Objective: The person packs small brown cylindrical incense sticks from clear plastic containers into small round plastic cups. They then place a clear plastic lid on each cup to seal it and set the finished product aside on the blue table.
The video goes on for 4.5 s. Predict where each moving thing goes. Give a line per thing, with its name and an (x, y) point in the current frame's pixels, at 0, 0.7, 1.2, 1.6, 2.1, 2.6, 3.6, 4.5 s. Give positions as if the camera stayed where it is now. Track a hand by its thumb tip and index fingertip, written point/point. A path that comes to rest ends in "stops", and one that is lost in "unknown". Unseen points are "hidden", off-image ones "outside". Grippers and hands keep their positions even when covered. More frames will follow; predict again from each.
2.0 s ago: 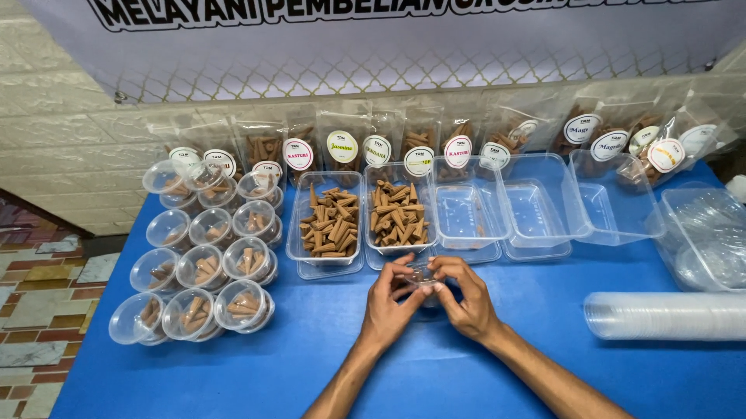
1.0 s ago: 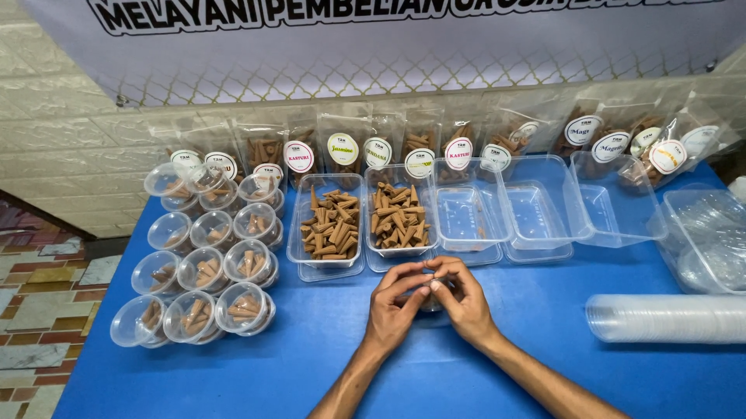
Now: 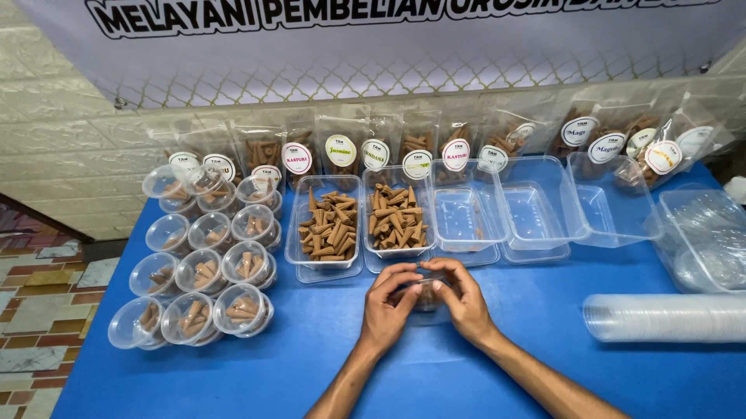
left hand: (418, 287)/(422, 277) (420, 290)/(426, 278) (416, 285)/(423, 276) (417, 286)/(424, 274) (414, 284)/(422, 275) (414, 285)/(424, 276) (402, 287)/(414, 282) (414, 289)/(419, 271)

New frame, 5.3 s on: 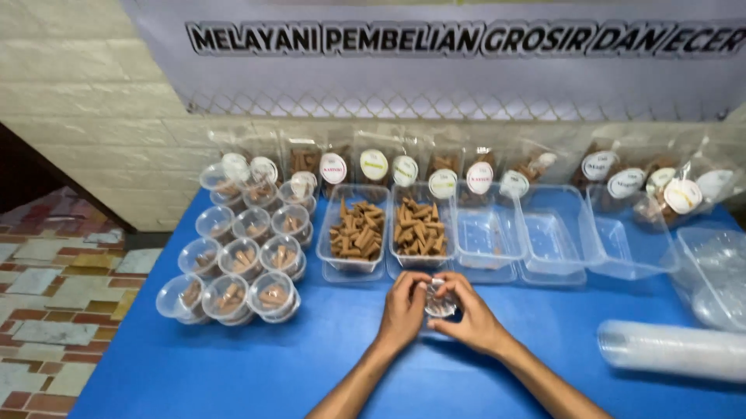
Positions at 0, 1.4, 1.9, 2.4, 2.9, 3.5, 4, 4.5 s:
small clear cup of incense cones: (439, 303) (287, 181) stops
round clear plastic lid: (439, 297) (285, 175) stops
small clear plastic cup: hidden hidden hidden hidden hidden (601, 333) (615, 340) (496, 313)
left hand: (420, 285)/(430, 281) (265, 193)/(276, 179) (265, 197)/(275, 172) (421, 304)/(427, 282) (448, 322)/(455, 305) (615, 366)/(597, 309) (635, 364)/(617, 316) (511, 324)/(501, 283)
right hand: (429, 326)/(436, 298) (280, 189)/(280, 165) (295, 191)/(291, 158) (438, 310)/(437, 289) (458, 329)/(453, 308) (633, 370)/(642, 318) (624, 367)/(627, 321) (598, 359)/(606, 308)

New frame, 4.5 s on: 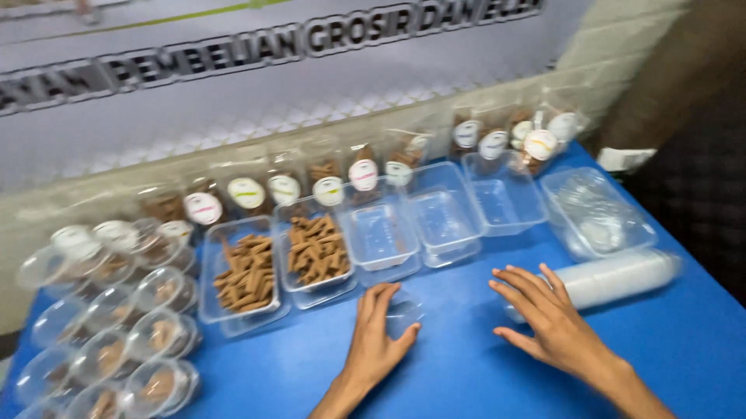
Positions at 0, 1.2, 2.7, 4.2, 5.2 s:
small clear plastic cup: (402, 317) (319, 328) (319, 321) stops
brown incense cone: hidden hidden hidden (322, 257) (304, 321)
left hand: (417, 325)/(399, 286) (333, 345)/(298, 308) (327, 338)/(298, 305) stops
right hand: (497, 332)/(489, 286) (334, 337)/(324, 314) (308, 326)/(301, 324) (331, 261)/(327, 261) (308, 320)/(306, 317)

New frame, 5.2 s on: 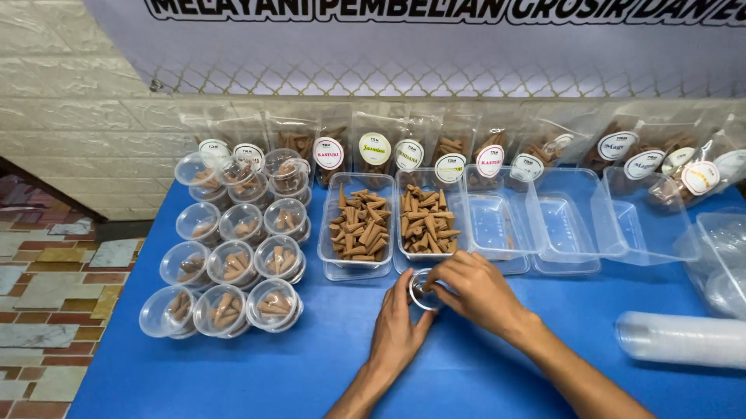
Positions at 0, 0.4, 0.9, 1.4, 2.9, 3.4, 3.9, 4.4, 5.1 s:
brown incense cone: hidden hidden hidden hidden (436, 229) (432, 285) stops
right hand: (430, 287)/(431, 283) (426, 284)/(427, 280) (425, 288)/(425, 281) (440, 242)/(442, 235) (448, 226)/(433, 229) (439, 288)/(441, 282) (438, 290)/(436, 287) (438, 287)/(441, 288) (437, 262)/(439, 259)

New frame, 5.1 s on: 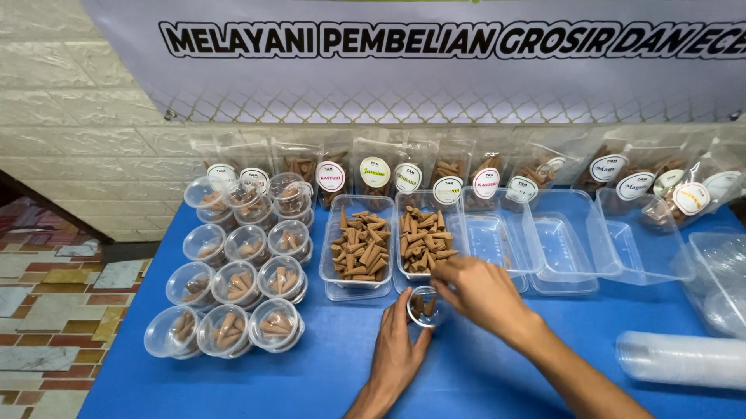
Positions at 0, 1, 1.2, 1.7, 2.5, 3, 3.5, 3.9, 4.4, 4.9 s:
brown incense cone: hidden (417, 230) (421, 249) (430, 310) (427, 310) (434, 313) (434, 314) (433, 313) hidden hidden
brown incense cone: hidden hidden hidden hidden hidden hidden (413, 238) (406, 255) (419, 305) (422, 308)
right hand: (435, 282)/(438, 279) (421, 236)/(419, 229) (429, 253)/(419, 248) (440, 311)/(436, 310) (434, 314)/(444, 314) (425, 246)/(426, 247) (424, 251)/(416, 245) (417, 260)/(402, 253) (432, 316)/(432, 317) (426, 320)/(433, 318)

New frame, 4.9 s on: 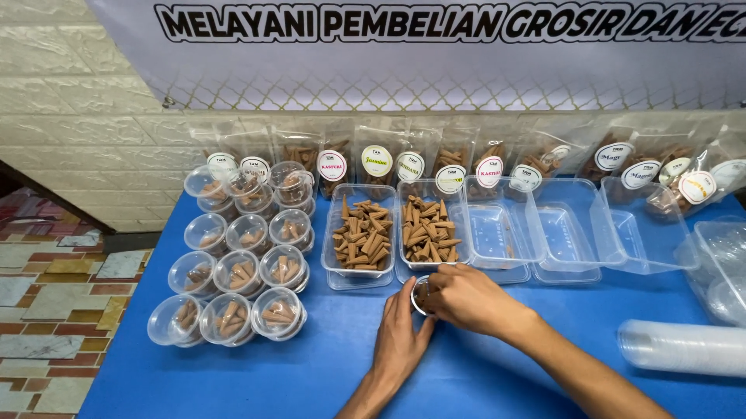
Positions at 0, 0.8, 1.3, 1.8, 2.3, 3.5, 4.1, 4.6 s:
small clear plastic cup: (429, 296) (430, 296) (430, 296) (547, 300) (590, 308) stops
left hand: (431, 318)/(411, 278) (429, 316)/(413, 280) (431, 316)/(415, 283) (544, 320)/(542, 284) (586, 321)/(596, 293) (579, 325)/(584, 289) stops
right hand: (429, 309)/(436, 306) (437, 315)/(440, 275) (437, 317)/(438, 279) (546, 325)/(561, 291) (577, 337)/(611, 307) outside outside outside

